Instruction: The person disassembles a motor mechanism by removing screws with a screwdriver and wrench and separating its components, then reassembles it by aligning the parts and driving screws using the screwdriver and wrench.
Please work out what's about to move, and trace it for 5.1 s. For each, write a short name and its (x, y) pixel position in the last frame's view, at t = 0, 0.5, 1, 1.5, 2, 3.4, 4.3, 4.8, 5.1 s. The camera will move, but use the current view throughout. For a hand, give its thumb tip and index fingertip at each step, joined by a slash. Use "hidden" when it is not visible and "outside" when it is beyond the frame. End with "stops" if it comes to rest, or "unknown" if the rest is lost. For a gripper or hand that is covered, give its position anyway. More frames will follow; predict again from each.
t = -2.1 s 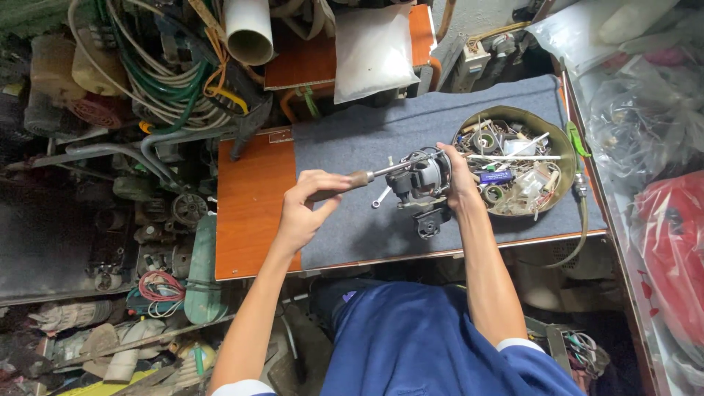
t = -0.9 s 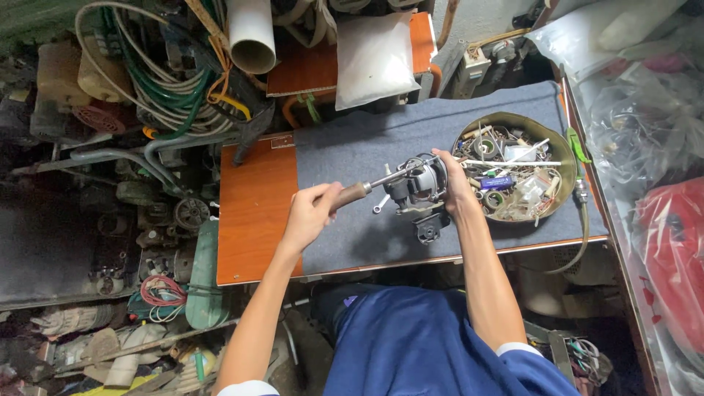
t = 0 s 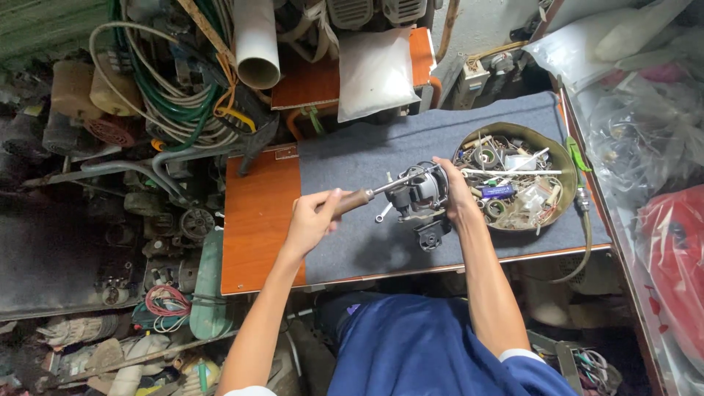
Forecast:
wooden-handled screwdriver: (370, 195) (369, 193) (367, 197) (388, 207) (368, 196) (368, 201) (370, 205) stops
left hand: (342, 194)/(353, 191) (342, 197)/(349, 201) (335, 191)/(352, 208) (363, 213)/(365, 209) (337, 202)/(338, 201) (337, 207)/(336, 206) (351, 222)/(346, 208) (357, 221)/(357, 211) (352, 219)/(356, 218)
right hand: (437, 158)/(425, 171) (437, 156)/(424, 169) (437, 158)/(425, 171) (421, 168)/(410, 180) (434, 162)/(424, 174) (436, 166)/(427, 178) (431, 163)/(420, 177) (439, 161)/(420, 176) (437, 160)/(423, 170)

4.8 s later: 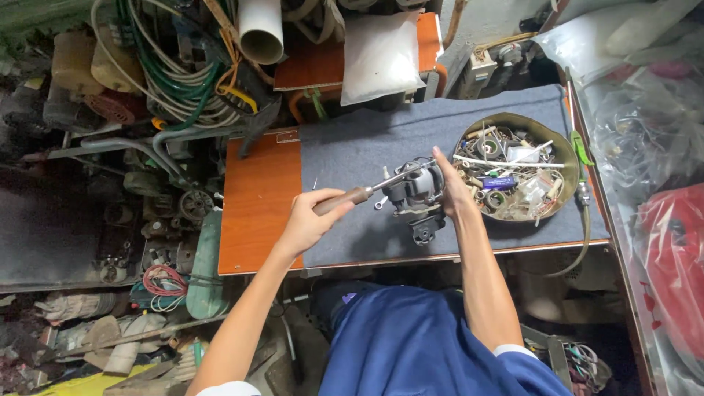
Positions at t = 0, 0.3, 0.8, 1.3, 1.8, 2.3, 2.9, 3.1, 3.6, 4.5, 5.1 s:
wooden-handled screwdriver: (368, 191) (368, 195) (365, 190) (370, 187) (394, 183) (382, 173) (380, 168) (369, 165) (381, 173) (373, 166) (367, 161)
small electric motor assembly with black bracket: (418, 189) (417, 186) (417, 188) (422, 186) (432, 179) (431, 161) (431, 158) (428, 156) (435, 154) (428, 143) (421, 140)
left hand: (351, 207)/(352, 197) (347, 205)/(351, 205) (353, 195)/(347, 174) (344, 188)/(352, 188) (367, 199)/(384, 182) (354, 176)/(371, 185) (356, 176)/(363, 167) (351, 182)/(335, 168) (361, 191)/(364, 179) (345, 177)/(358, 185) (351, 179)/(342, 153)
right hand: (437, 151)/(418, 166) (435, 150)/(421, 160) (430, 150)/(420, 162) (438, 151)/(425, 162) (449, 140)/(437, 154) (462, 116)/(441, 129) (461, 106)/(439, 127) (458, 105)/(433, 125) (458, 105)/(439, 124) (454, 98)/(435, 116) (445, 93)/(428, 111)

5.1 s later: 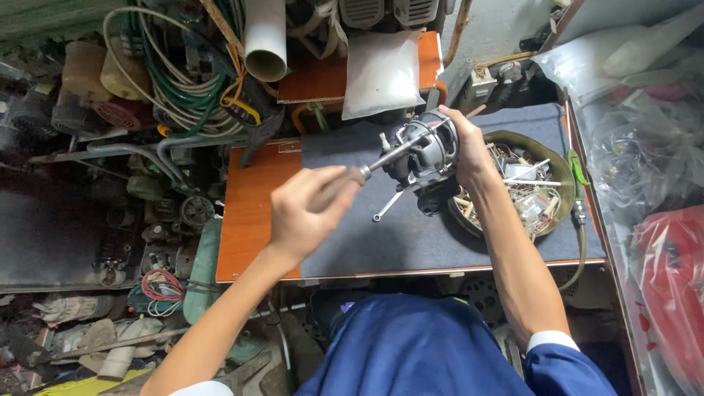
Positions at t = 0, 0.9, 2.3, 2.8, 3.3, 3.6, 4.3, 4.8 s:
wooden-handled screwdriver: (365, 172) (356, 165) (398, 176) (415, 179) (402, 169) (389, 180) (342, 164) (344, 161)
small electric motor assembly with black bracket: (421, 153) (419, 151) (446, 153) (451, 156) (451, 155) (445, 159) (410, 159) (415, 153)
left hand: (349, 188)/(341, 163) (339, 182)/(316, 177) (377, 184)/(389, 199) (385, 193)/(396, 177) (374, 181)/(386, 186) (372, 198)/(377, 188) (322, 177)/(316, 178) (322, 177)/(333, 179)
right hand: (445, 108)/(428, 125) (448, 111)/(432, 120) (466, 108)/(448, 125) (469, 113)/(448, 128) (474, 110)/(455, 126) (466, 113)/(447, 129) (433, 117)/(418, 130) (442, 111)/(426, 122)

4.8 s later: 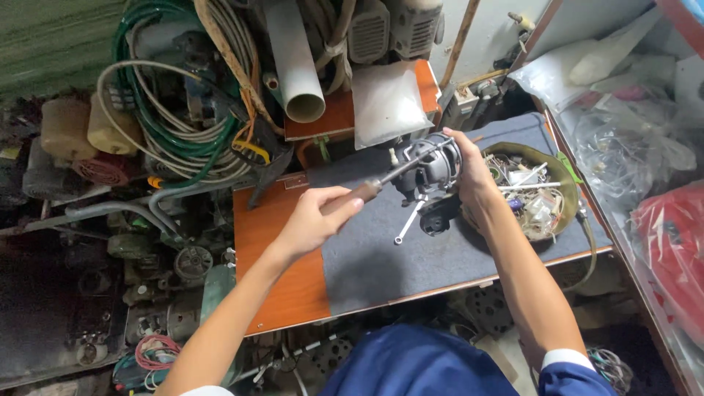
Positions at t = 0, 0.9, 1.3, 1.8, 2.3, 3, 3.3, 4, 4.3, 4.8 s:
wooden-handled screwdriver: (376, 185) (380, 185) (377, 197) (367, 184) (366, 192) (362, 177) (365, 176) (367, 181) (368, 191) (370, 186)
left hand: (360, 204)/(364, 205) (363, 193)/(372, 205) (348, 213)/(354, 191) (348, 197)/(342, 202) (354, 211)/(347, 211) (349, 196)/(331, 192) (337, 181)/(347, 187) (347, 192)/(346, 179) (349, 195)/(361, 215) (344, 194)/(348, 179)
right hand: (448, 129)/(431, 141) (450, 128)/(433, 143) (443, 141)/(426, 151) (442, 137)/(425, 149) (439, 134)/(423, 151) (441, 131)/(422, 142) (442, 125)/(422, 138) (436, 133)/(418, 144) stops

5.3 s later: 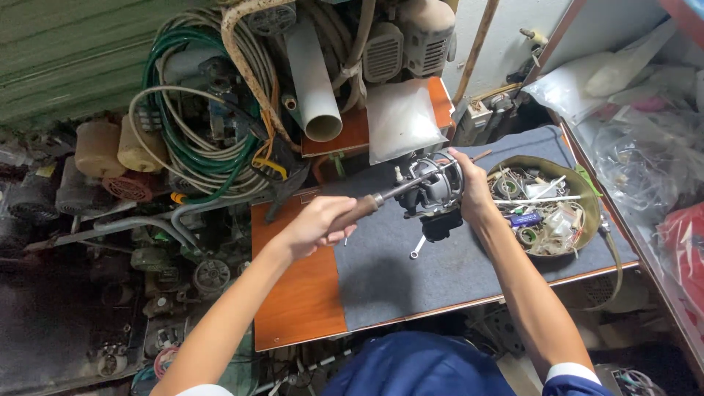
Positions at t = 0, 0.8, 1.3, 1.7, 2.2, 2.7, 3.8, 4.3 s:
wooden-handled screwdriver: (376, 199) (373, 176) (380, 202) (385, 202) (377, 188) (386, 197) (365, 196) (362, 207)
small electric motor assembly with black bracket: (430, 187) (435, 190) (438, 183) (439, 189) (437, 186) (439, 177) (439, 203) (429, 222)
left hand: (354, 203)/(367, 215) (356, 192)/(338, 172) (354, 202)/(362, 233) (369, 220)/(356, 217) (368, 204)/(343, 194) (360, 198)/(374, 213) (361, 213)/(348, 212) (401, 230)/(395, 222)
right hand: (453, 151)/(436, 161) (458, 153)/(440, 165) (462, 146)/(448, 156) (461, 150)/(447, 164) (459, 148)/(442, 159) (466, 140)/(445, 152) (462, 166)/(447, 176) (456, 192)/(448, 219)

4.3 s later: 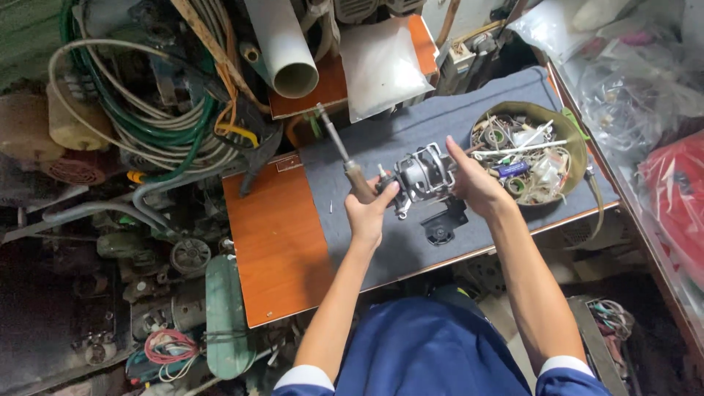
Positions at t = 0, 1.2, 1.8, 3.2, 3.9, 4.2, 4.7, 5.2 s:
wooden-handled screwdriver: (350, 166) (408, 206) (419, 232) (407, 203) (402, 190) (418, 195) (408, 204) (393, 198)
small electric motor assembly with black bracket: (422, 176) (453, 175) (452, 181) (437, 172) stops
left hand: (394, 188)/(386, 179) (410, 224)/(398, 229) (416, 252)/(399, 253) (391, 218)/(388, 202) (382, 201)/(385, 205) (409, 221)/(408, 201) (390, 207)/(396, 204) (385, 211)/(369, 201)
right hand: (450, 141)/(442, 171) (490, 149)/(463, 147) (490, 157)/(461, 159) (469, 151)/(456, 152) (461, 149)/(443, 150) (460, 150)/(441, 151) (456, 151)/(438, 154) (460, 149)/(439, 148)

